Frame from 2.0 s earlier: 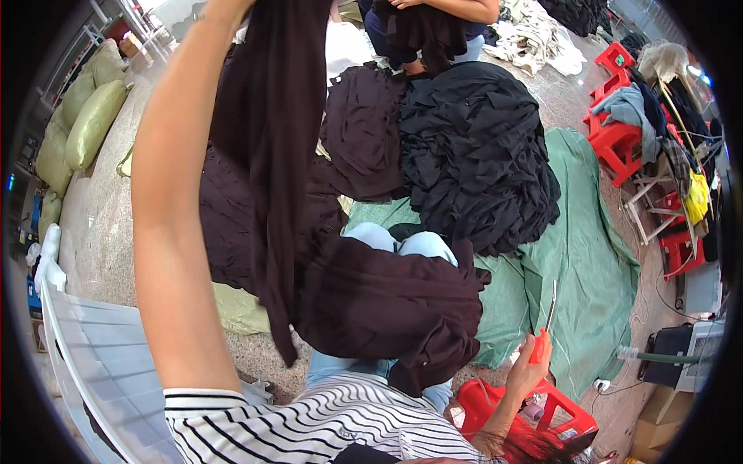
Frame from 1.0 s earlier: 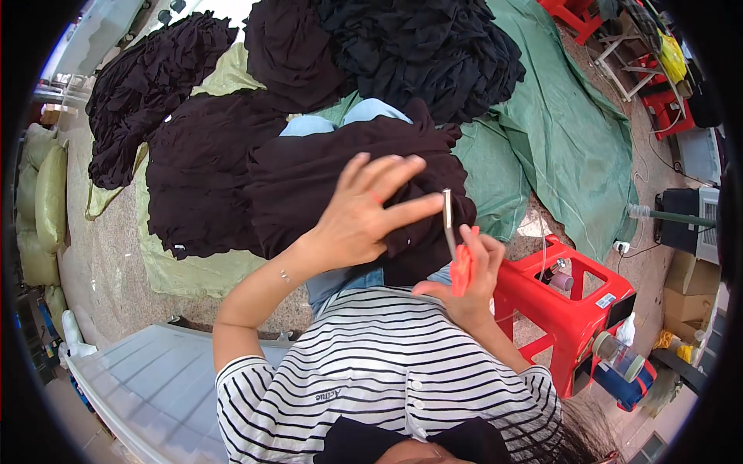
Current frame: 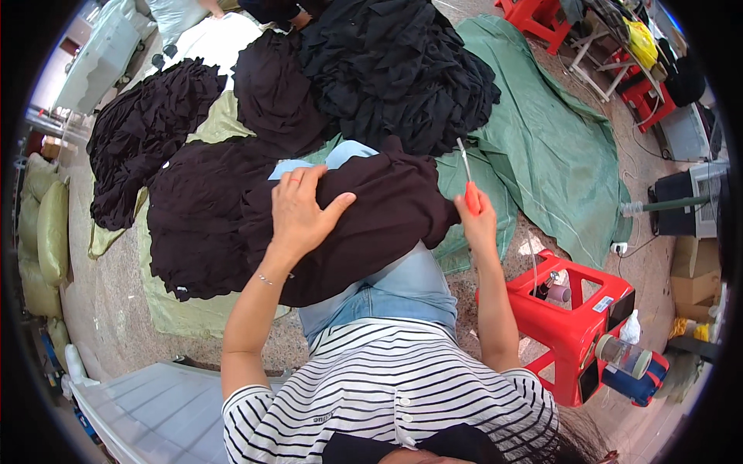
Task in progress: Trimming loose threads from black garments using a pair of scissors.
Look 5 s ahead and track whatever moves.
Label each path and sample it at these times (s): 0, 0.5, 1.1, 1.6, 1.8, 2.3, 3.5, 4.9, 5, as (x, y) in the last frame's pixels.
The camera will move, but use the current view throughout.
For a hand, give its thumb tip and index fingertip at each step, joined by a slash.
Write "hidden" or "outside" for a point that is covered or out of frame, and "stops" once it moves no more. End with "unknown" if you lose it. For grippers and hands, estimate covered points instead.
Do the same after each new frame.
orange-handled scissors: (470, 183) (497, 162) (581, 182) (459, 228) (442, 269) (427, 269) (449, 240) (448, 289) (478, 276)
dark maroon garment: (366, 220) (380, 228) (315, 231) (326, 214) (327, 213) (327, 212) (341, 255) (352, 252) (346, 259)
left hand: (348, 198)/(328, 173) (277, 243)/(275, 235) (98, 127)/(101, 111) (376, 238)/(379, 227) (374, 234)/(374, 225) (369, 232)/(369, 225) (378, 197)/(379, 189) (396, 218)/(392, 223) (400, 228)/(407, 219)
right hand: (451, 199)/(473, 184) (481, 190)/(482, 172) (549, 170)/(562, 139) (453, 250)/(466, 228) (442, 286)/(455, 269) (427, 286)/(452, 283) (446, 258)/(467, 256) (445, 305)/(465, 301) (468, 291)/(485, 290)

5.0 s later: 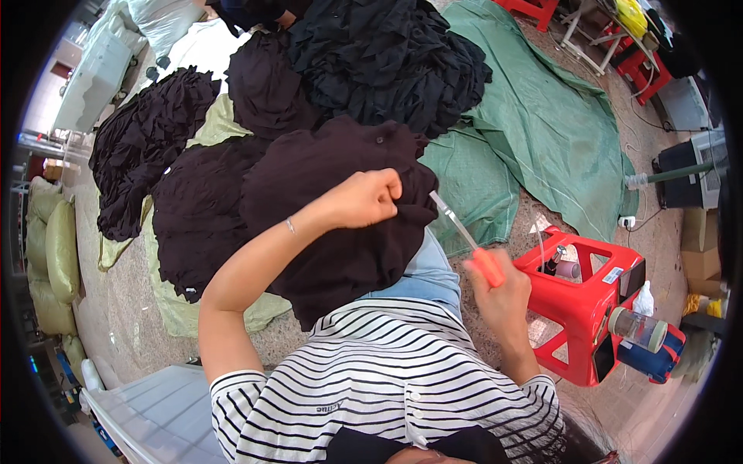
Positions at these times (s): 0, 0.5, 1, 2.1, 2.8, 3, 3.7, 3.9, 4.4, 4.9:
orange-handled scissors: (475, 247) (494, 239) (466, 245) (499, 212) (487, 186) (486, 188) (461, 184) (451, 159) (423, 188) (404, 200)
dark maroon garment: (337, 238) (349, 214) (349, 213) (303, 193) (170, 117) (174, 52) (265, 89) stops
dark maroon garment: hidden hidden hidden (361, 222) (361, 222) (361, 222) (361, 222) (359, 219) (305, 222) (330, 235)
left hand: (392, 205)/(398, 197) (423, 154)/(413, 166) (412, 154)/(404, 166) (309, 89)/(308, 84) (91, 30)/(94, 26) unknown
right hand: (465, 263)/(484, 262) (486, 254)/(500, 254) (462, 262)/(480, 258) (488, 222)/(498, 225) (480, 195)/(489, 196) (478, 196)/(487, 197) (452, 198)/(464, 185) (441, 180)/(454, 164) (414, 219)/(431, 173) (411, 230)/(403, 188)

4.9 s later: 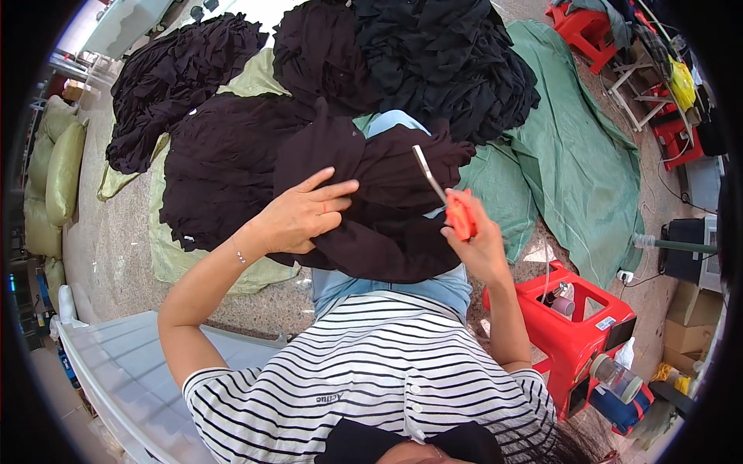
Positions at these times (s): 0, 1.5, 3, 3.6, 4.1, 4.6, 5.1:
orange-handled scissors: (448, 203) (474, 201) (451, 221) (479, 189) (476, 181) (474, 188) (462, 240)
dark maroon garment: (348, 215) (369, 176) (367, 198) (371, 184) (372, 188) (371, 189) (363, 199)
left hand: (311, 228)/(324, 220) (399, 266)/(412, 225) (399, 156)/(401, 148) (422, 131)/(425, 121) (417, 134)/(413, 128) (421, 132)/(420, 123) (391, 169)/(398, 166)
right hand: (445, 233)/(451, 191) (464, 225)/(486, 198) (450, 242)/(468, 235) (475, 210)/(496, 212) (478, 203)/(505, 207) (473, 209)/(497, 212) (457, 258)/(475, 253)

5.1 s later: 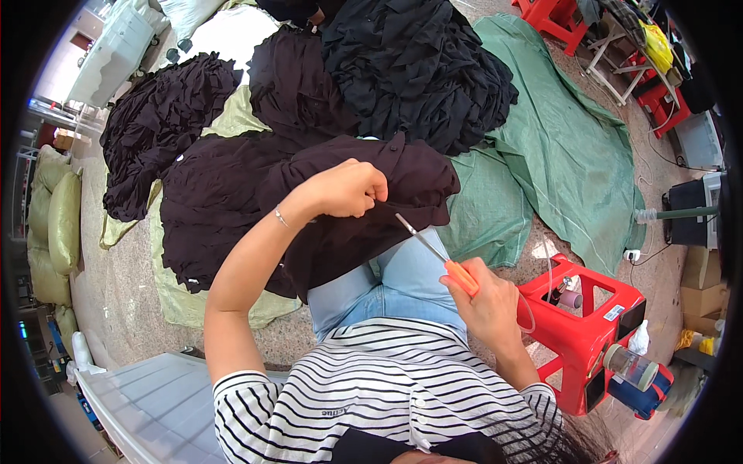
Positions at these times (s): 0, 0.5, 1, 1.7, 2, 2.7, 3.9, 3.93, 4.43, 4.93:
orange-handled scissors: (447, 261) (447, 262) (464, 266) (512, 230) (512, 229) (498, 201) (484, 203) (482, 197) (408, 143) (642, 174)
dark maroon garment: (354, 226) (356, 226) (350, 186) (334, 183) (256, 112) (291, 87) stops
dark maroon garment: hidden hidden hidden (381, 198) (381, 198) (381, 198) (385, 236) (383, 236) (379, 242) (438, 257)
left hand: (369, 200)/(376, 195) (375, 199)/(381, 196) (412, 212)/(409, 204) (372, 124)/(373, 114) (232, 12)/(223, 0) (308, 112)/(308, 105) (343, 304)/(334, 288) (345, 306)/(336, 288) (359, 316)/(342, 280) (360, 307)/(354, 261)
right hand: (444, 280)/(463, 272) (445, 280)/(464, 275) (462, 287)/(477, 282) (505, 243)/(513, 246) (503, 240)/(512, 243) (492, 214)/(503, 209) (476, 233)/(484, 211) (471, 223)/(482, 199) (409, 184)/(403, 142) (609, 162)/(635, 133)

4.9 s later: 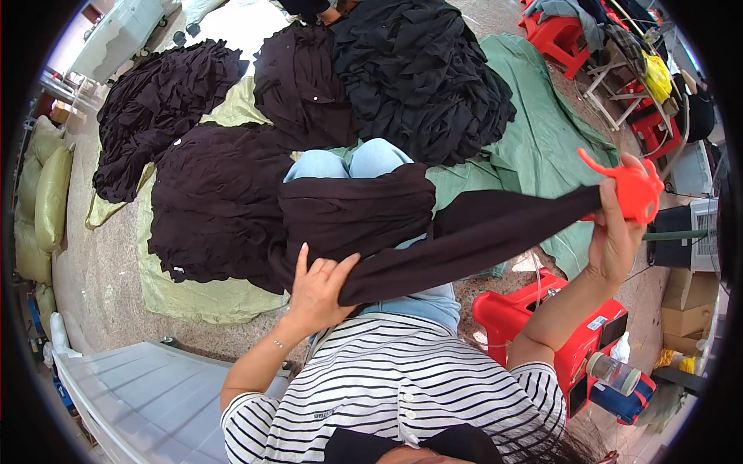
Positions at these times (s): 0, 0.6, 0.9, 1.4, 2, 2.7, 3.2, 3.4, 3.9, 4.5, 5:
orange-handled scissors: (629, 189) (614, 161) (495, 211) (440, 253) (434, 253) (448, 220) (455, 240) (446, 272) (433, 278) (467, 285) (461, 281)
dark maroon garment: (441, 255) (352, 193) (358, 214) (363, 221) (359, 215) (369, 219) (369, 233) (359, 208) (361, 226) (363, 200) (365, 196)
left hand: (354, 304)/(352, 258) (220, 248)/(180, 227) (325, 290)/(314, 274) (380, 211)/(383, 198) (377, 204)/(377, 197) (395, 176)/(395, 169) (395, 192)/(394, 183) (385, 228)/(384, 219) (384, 217)/(378, 220) (416, 233)/(409, 234) (417, 222)/(411, 231)
right hand: (600, 177)/(625, 154) (601, 155)/(623, 135) (486, 230)/(495, 207) (441, 273)/(457, 261) (436, 273)/(460, 270) (449, 242)/(473, 242) (453, 258)/(471, 255) (447, 288)/(462, 281) (435, 295)/(454, 293) (465, 302)/(480, 301) (464, 299)/(477, 298)

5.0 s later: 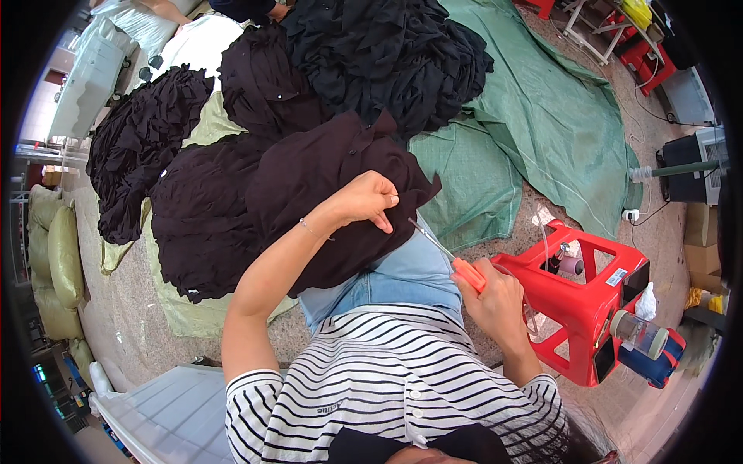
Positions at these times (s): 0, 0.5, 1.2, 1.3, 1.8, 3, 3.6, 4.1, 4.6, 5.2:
orange-handled scissors: (453, 258) (516, 221) (488, 209) (488, 207) (463, 171) (388, 121) (476, 119) (440, 261) (424, 269) (452, 266)
dark maroon garment: (337, 186) (286, 145) (216, 64) (238, 49) (263, 86) stops
dark maroon garment: hidden (346, 207) (346, 207) (346, 207) (346, 207) (349, 210) (332, 193) (331, 180) stops
left hand: (398, 201)/(393, 211) (224, 114)/(231, 109) outside/(135, 1) outside (298, 201)/(288, 185) (292, 257)/(282, 239) (295, 272)/(296, 259) (363, 216)/(362, 206) (369, 208)/(363, 215) (398, 209)/(392, 205)
right hand: (458, 277)/(473, 273) (503, 234)/(512, 230) (482, 222)/(492, 222) (482, 218)/(491, 217) (454, 185)/(462, 181) (398, 144)/(390, 123) (478, 149)/(479, 122) (443, 281)/(451, 251) (427, 287)/(443, 280) (454, 285)/(468, 279)

